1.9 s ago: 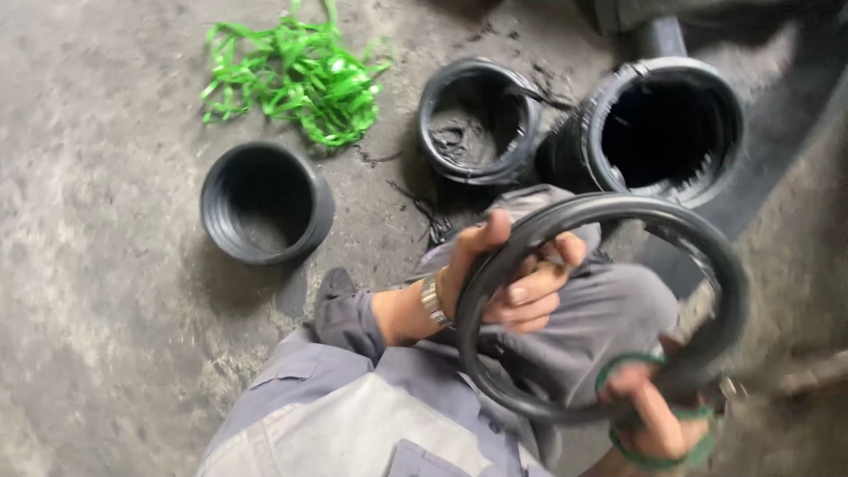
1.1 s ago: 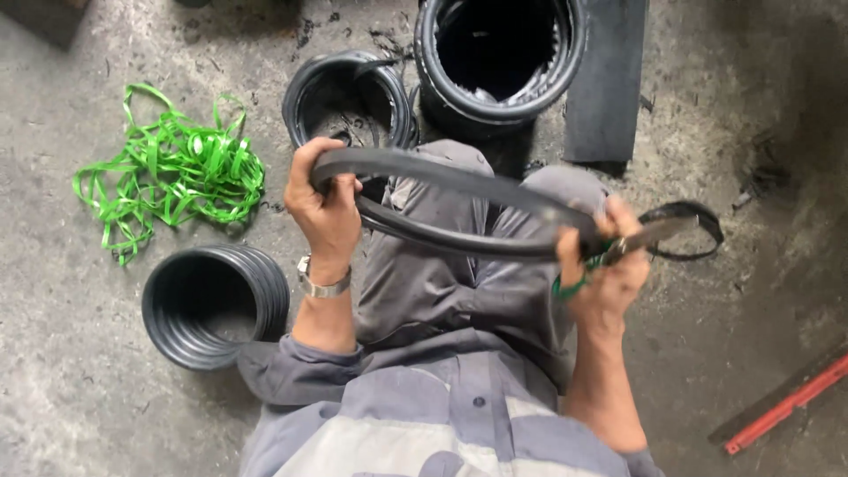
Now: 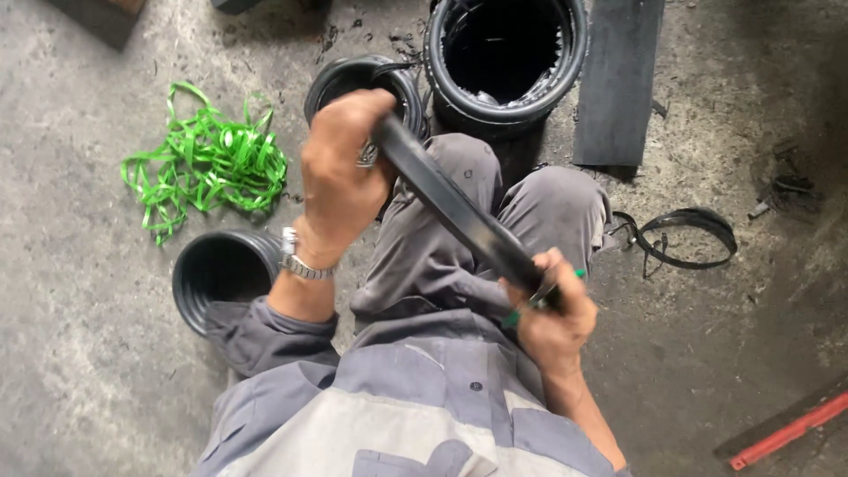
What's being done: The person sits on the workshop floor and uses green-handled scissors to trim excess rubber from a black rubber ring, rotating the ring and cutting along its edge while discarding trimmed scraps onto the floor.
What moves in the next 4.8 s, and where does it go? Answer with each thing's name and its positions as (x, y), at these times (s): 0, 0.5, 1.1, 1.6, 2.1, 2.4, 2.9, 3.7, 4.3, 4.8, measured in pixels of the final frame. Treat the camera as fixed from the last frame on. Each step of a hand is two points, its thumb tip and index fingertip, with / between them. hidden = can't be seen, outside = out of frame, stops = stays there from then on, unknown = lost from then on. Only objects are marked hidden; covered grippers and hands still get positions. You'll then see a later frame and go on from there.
black rubber ring: (461, 212) (436, 201) (441, 161) (437, 162) (442, 164) (445, 165) (448, 164) (456, 163) stops
green-handled scissors: (543, 298) (508, 296) (548, 270) (522, 291) (513, 292) (512, 291) (515, 289) (526, 290) stops
left hand: (398, 137)/(379, 101) (378, 175)/(435, 154) (415, 169)/(442, 156) (382, 189)/(429, 168) (389, 195)/(441, 173) (391, 196)/(443, 177) (400, 197)/(449, 177) (427, 209)/(470, 189) (442, 217)/(480, 195) (448, 221)/(480, 199)
right hand: (514, 279)/(552, 253) (500, 307)/(516, 262) (521, 297)/(562, 244) (515, 324)/(537, 276) (505, 324)/(524, 283) (504, 325)/(523, 282) (510, 322)/(526, 280) (522, 320)/(538, 279) stops

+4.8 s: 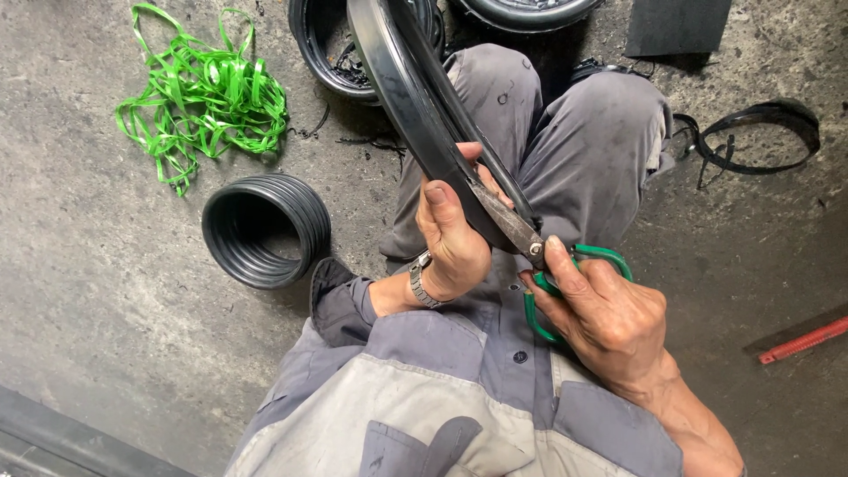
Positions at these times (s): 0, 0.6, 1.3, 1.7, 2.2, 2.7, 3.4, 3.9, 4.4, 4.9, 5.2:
black rubber ring: (440, 113) (444, 109) (449, 115) (457, 127) (428, 130) (433, 119) (430, 117) (434, 118) (451, 123) (451, 112) (455, 114)
green-handled scissors: (537, 249) (539, 245) (543, 243) (538, 241) (535, 260) (536, 247) (569, 228) (541, 247) (564, 249) stops
left hand: (430, 189)/(473, 149) (450, 189)/(484, 154) (480, 212)/(496, 171) (422, 179)/(465, 135) (353, 147)/(406, 111) (383, 162)/(427, 120) (378, 158)/(423, 117) (380, 160)/(425, 120) (421, 174)/(458, 135) (429, 177)/(463, 134) (435, 182)/(467, 137)
right hand: (533, 282)/(548, 239) (534, 279)/(551, 236) (540, 278)/(558, 233) (534, 277)/(553, 231) (535, 290)/(555, 239) (535, 284)/(550, 238) (561, 263)/(592, 204) (541, 285)/(556, 231) (553, 279)/(579, 231) (564, 286)/(582, 232) (558, 287)/(577, 231)

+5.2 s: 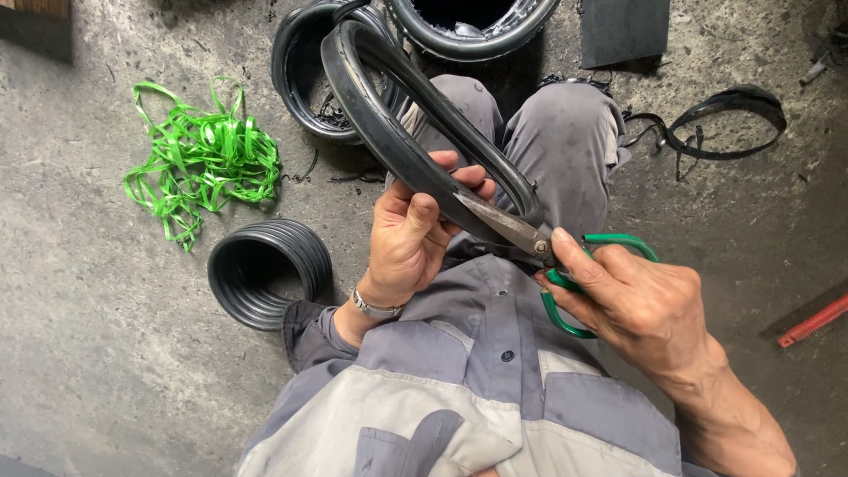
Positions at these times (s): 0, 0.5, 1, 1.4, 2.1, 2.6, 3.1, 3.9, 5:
black rubber ring: (432, 136) (440, 141) (450, 143) (419, 151) (414, 141) (418, 137) (421, 140) (430, 139) (443, 140)
green-handled scissors: (542, 246) (543, 246) (575, 203) (553, 255) (533, 248) (536, 247) (538, 245) (541, 244) (542, 236)
left hand: (419, 198)/(446, 156) (445, 211)/(471, 168) (472, 225)/(466, 164) (358, 185)/(407, 144) (391, 192)/(414, 155) (402, 196)/(424, 157) (417, 199)/(438, 159) (443, 209)/(463, 169) (482, 228)/(502, 188)
right hand: (547, 289)/(555, 231) (547, 286)/(558, 233) (558, 253)/(585, 194) (552, 288)/(568, 233) (543, 286)/(546, 232) (547, 287)/(550, 233) (549, 281)/(551, 232) (549, 285)/(552, 230) (556, 284)/(555, 222)

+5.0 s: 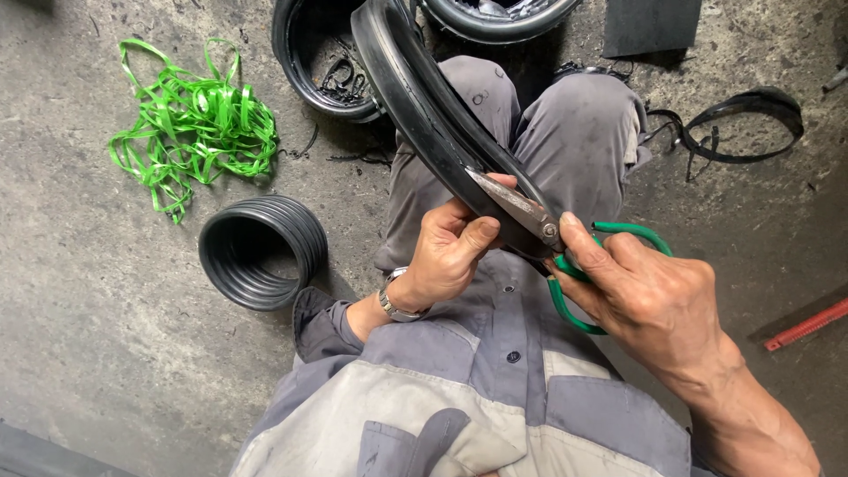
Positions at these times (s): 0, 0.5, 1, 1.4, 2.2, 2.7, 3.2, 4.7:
black rubber ring: (450, 129) (457, 129) (460, 131) (463, 133) (471, 147) (476, 173) (399, 139) (417, 127)
green-handled scissors: (550, 232) (551, 230) (552, 227) (551, 224) (541, 208) (527, 221) (529, 251) (523, 234)
left hand: (489, 222)/(510, 182) (507, 230)/(522, 197) (519, 241)/(531, 224) (533, 252)/(541, 245) (544, 275)/(560, 250) (418, 164)/(467, 129) (354, 171)/(398, 130) (392, 175)/(428, 133)
right hand: (561, 281)/(564, 219) (558, 279)/(563, 219) (556, 275)/(565, 217) (553, 270)/(565, 212) (540, 253)/(554, 195) (524, 269)/(538, 210) (531, 290)/(543, 237) (525, 272)/(535, 218)

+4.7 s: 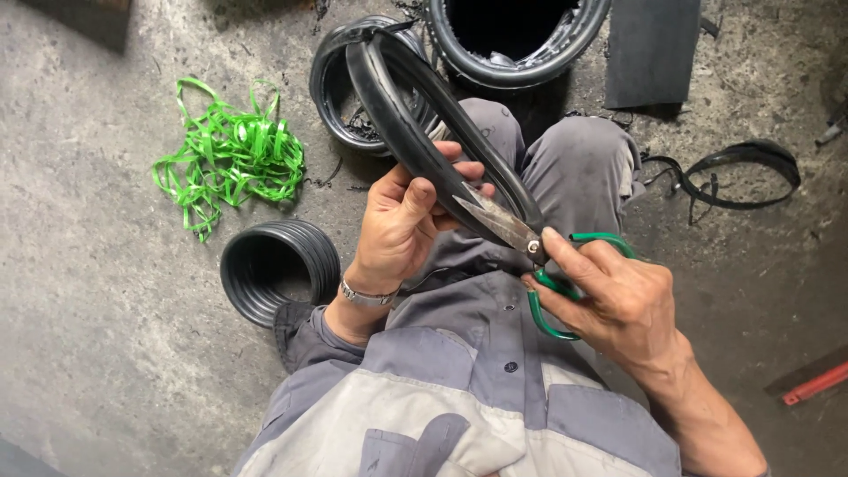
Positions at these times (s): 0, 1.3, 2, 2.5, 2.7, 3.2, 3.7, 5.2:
black rubber ring: (444, 142) (456, 134) (465, 133) (468, 136) (474, 143) (479, 166) (455, 162) (478, 157)
green-handled scissors: (534, 246) (542, 247) (547, 241) (549, 239) (550, 232) (540, 234) (545, 256) (571, 269)
left hand: (418, 182)/(452, 149) (468, 206)/(493, 167) (505, 223)/(518, 184) (517, 229)/(527, 199) (530, 249)/(537, 236) (514, 271)/(527, 242) (411, 159)/(454, 124) (460, 204)/(473, 155)
right hand: (534, 285)/(547, 231) (538, 286)/(555, 235) (540, 281)/(560, 230) (541, 283)/(563, 227) (541, 279)/(563, 223) (535, 275)/(554, 217) (544, 300)/(546, 239) (578, 313)/(586, 254)

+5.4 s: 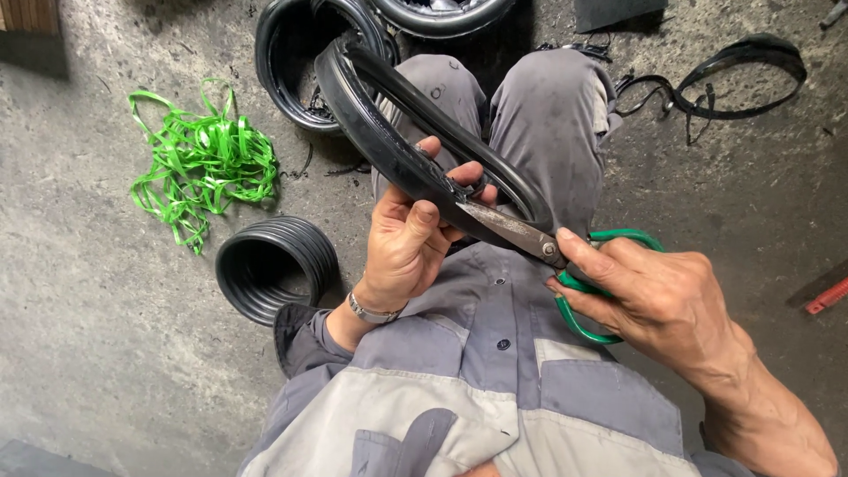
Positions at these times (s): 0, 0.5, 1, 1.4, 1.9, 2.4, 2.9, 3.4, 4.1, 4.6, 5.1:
black rubber ring: (432, 143) (435, 146) (441, 152) (442, 151) (443, 152) (446, 164) (371, 150) (379, 142) (383, 140) (400, 140) (420, 144)
green-handled scissors: (549, 249) (545, 248) (539, 243) (537, 240) (531, 234) (545, 231) (518, 248) (514, 241) (513, 239) (510, 236) (513, 232)
left hand: (424, 205)/(432, 145) (440, 213)/(445, 150) (463, 219)/(467, 159) (481, 218)/(480, 160) (491, 227)/(488, 169) (410, 186)/(446, 142) (338, 190)/(365, 140) (337, 185)/(365, 144) (361, 197)/(380, 154) (406, 207)/(420, 164) (472, 237)/(480, 208)
right hand: (561, 294)/(563, 233) (554, 290)/(557, 229) (547, 285)/(552, 228) (540, 285)/(548, 228) (536, 280)/(542, 220) (546, 274)/(552, 214) (526, 280)/(527, 229) (529, 273)/(522, 221) (529, 278)/(521, 220) stops

